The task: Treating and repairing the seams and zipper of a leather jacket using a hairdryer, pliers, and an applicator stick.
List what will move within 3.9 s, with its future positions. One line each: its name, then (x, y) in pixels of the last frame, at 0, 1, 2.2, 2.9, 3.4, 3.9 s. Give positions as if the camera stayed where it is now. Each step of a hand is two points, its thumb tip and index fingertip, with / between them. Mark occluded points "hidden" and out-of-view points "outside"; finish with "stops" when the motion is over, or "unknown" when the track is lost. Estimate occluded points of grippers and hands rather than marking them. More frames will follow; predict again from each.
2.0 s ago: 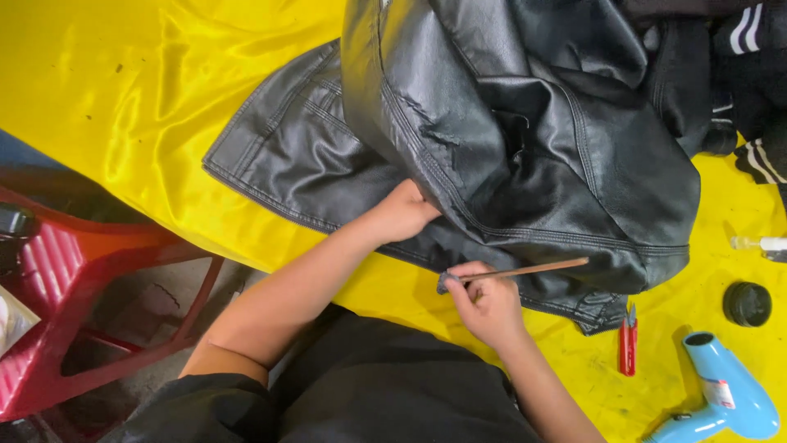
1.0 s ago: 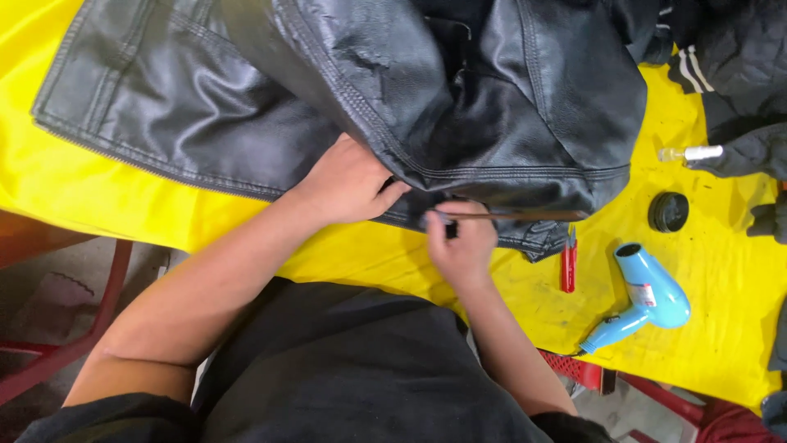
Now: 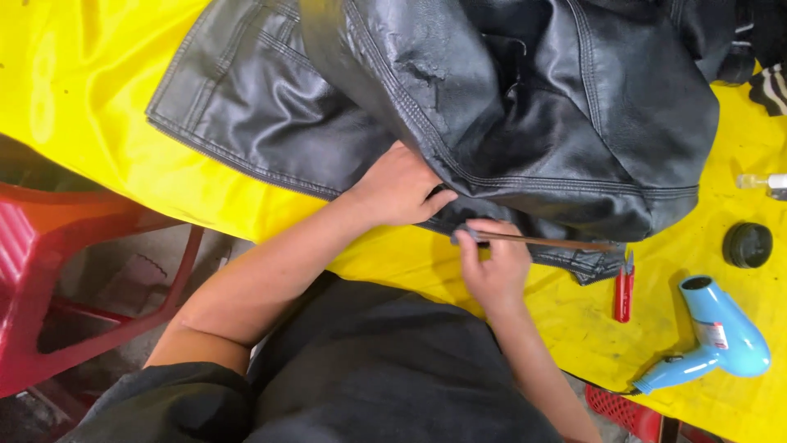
wooden applicator stick with cloth tip: (536, 241) (554, 259) (701, 316) outside outside (520, 210)
black leather jacket: (473, 105) (461, 107) (498, 98) (518, 98) (499, 90) (498, 88)
left hand: (449, 195)/(447, 182) (453, 196)/(457, 177) (478, 188)/(430, 202) (465, 202)/(419, 220) (472, 197)/(438, 198) (451, 170)/(453, 168)
right hand: (463, 234)/(473, 227) (473, 229)/(483, 227) (625, 271)/(614, 262) outside/(772, 258) outside (479, 201)/(481, 192)

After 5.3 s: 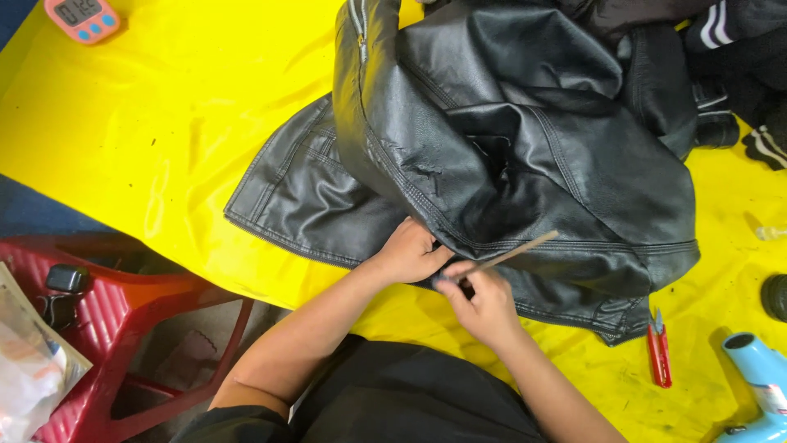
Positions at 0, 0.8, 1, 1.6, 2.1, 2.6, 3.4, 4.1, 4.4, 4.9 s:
wooden applicator stick with cloth tip: (498, 260) (496, 276) (496, 260) (475, 251) (476, 254) (480, 249) (472, 277) (473, 256) (458, 259) (457, 265)
left hand: (457, 240)/(450, 244) (458, 244)/(446, 251) (449, 241)/(438, 246) (408, 249)/(407, 216) (408, 248)/(408, 216) (413, 236)/(403, 218) (417, 242)/(418, 220) (413, 240)/(417, 219) (401, 238)/(418, 220) (398, 236)/(418, 220)
right hand: (438, 280)/(449, 271) (438, 288)/(447, 283) (435, 281)/(444, 274) (422, 270)/(427, 262) (418, 267)/(423, 262) (422, 271)/(425, 265) (423, 296)/(427, 294) (428, 286)/(431, 285) (411, 281)/(414, 278) (409, 285)/(412, 283)

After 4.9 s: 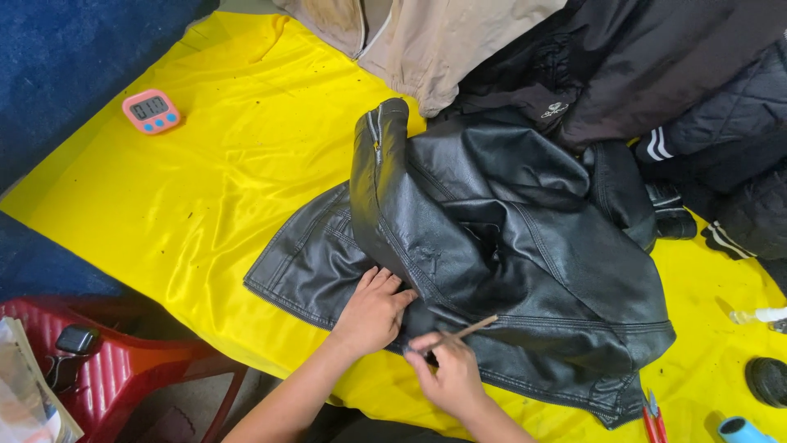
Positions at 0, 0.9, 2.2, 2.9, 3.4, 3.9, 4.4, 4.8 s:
wooden applicator stick with cloth tip: (454, 336) (445, 310) (439, 337) (443, 307) (450, 305) (446, 309) (434, 318) (435, 344)
right hand: (410, 354)/(412, 352) (401, 333)/(406, 332) (400, 359)/(404, 360) (401, 332)/(405, 329) (402, 332)/(406, 329) (402, 338)/(403, 336) (400, 353)/(401, 354) (396, 364)/(401, 364)

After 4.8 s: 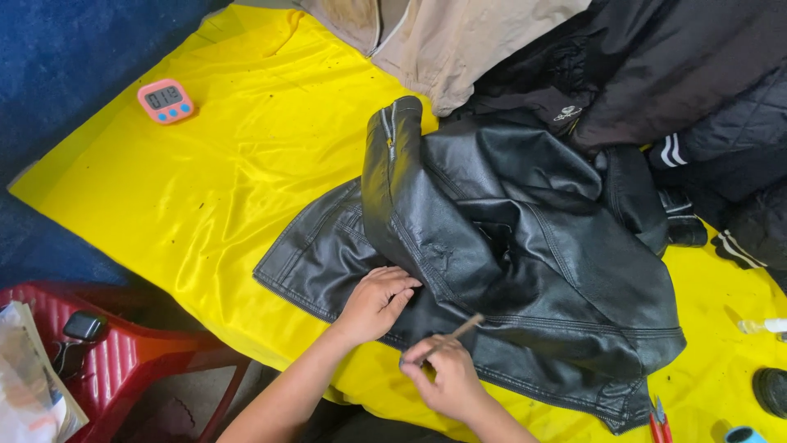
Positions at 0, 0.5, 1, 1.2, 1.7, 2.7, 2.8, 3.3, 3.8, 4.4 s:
wooden applicator stick with cloth tip: (443, 342) (447, 339) (450, 329) (445, 313) (448, 333) (453, 332) (443, 329) (451, 337) (451, 338) (453, 316)
left hand: (413, 290)/(422, 285) (414, 291)/(423, 286) (414, 291)/(423, 286) (413, 290)/(423, 285) (413, 292)/(423, 286) (411, 292)/(422, 286) (411, 292)/(423, 287) (410, 293)/(422, 287) (410, 294)/(421, 287) (433, 351)/(446, 350)
right hand: (404, 361)/(408, 361) (404, 355)/(409, 355) (407, 353)/(412, 353) (411, 346)/(413, 347) (413, 357)/(415, 360) (406, 351)/(410, 352) (407, 353)/(409, 357) (409, 359)/(412, 361) (407, 359)/(410, 361) (418, 364)/(417, 350)

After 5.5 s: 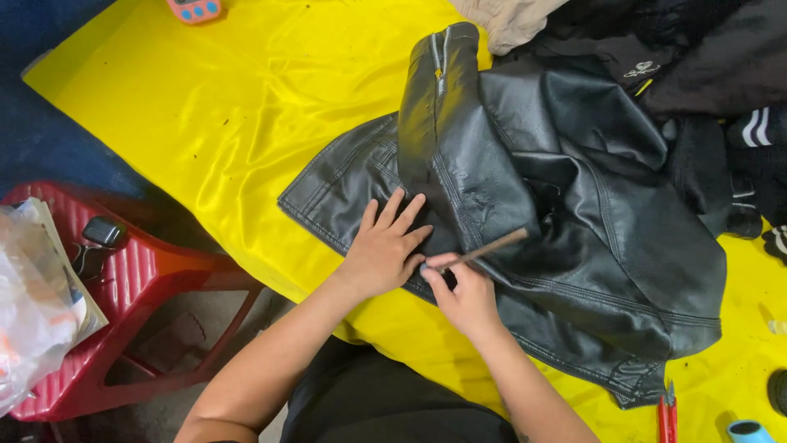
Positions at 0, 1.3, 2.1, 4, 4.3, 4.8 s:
wooden applicator stick with cloth tip: (476, 252) (507, 283) (550, 199) outside outside outside
black leather jacket: (523, 219) (523, 219) (533, 205) (519, 215) stops
left hand: (421, 258)/(428, 230) (409, 223)/(402, 194) (395, 211)/(373, 165) unknown
right hand: (427, 274)/(430, 268) (444, 291)/(448, 290) (522, 242)/(527, 236) outside outside outside

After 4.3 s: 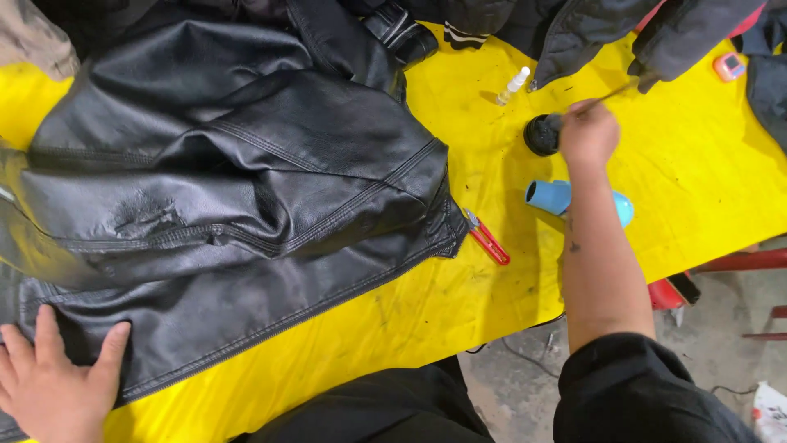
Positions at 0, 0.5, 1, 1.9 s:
wooden applicator stick with cloth tip: (599, 101) (591, 113) (349, 205) (163, 366)
left hand: (124, 329)/(39, 309) (110, 333)/(27, 314) (51, 353)/outside (105, 359)/(75, 341)
right hand: (572, 120)/(566, 119) (577, 102)/(582, 100) (323, 234)/(312, 233) (135, 404)/(136, 393)

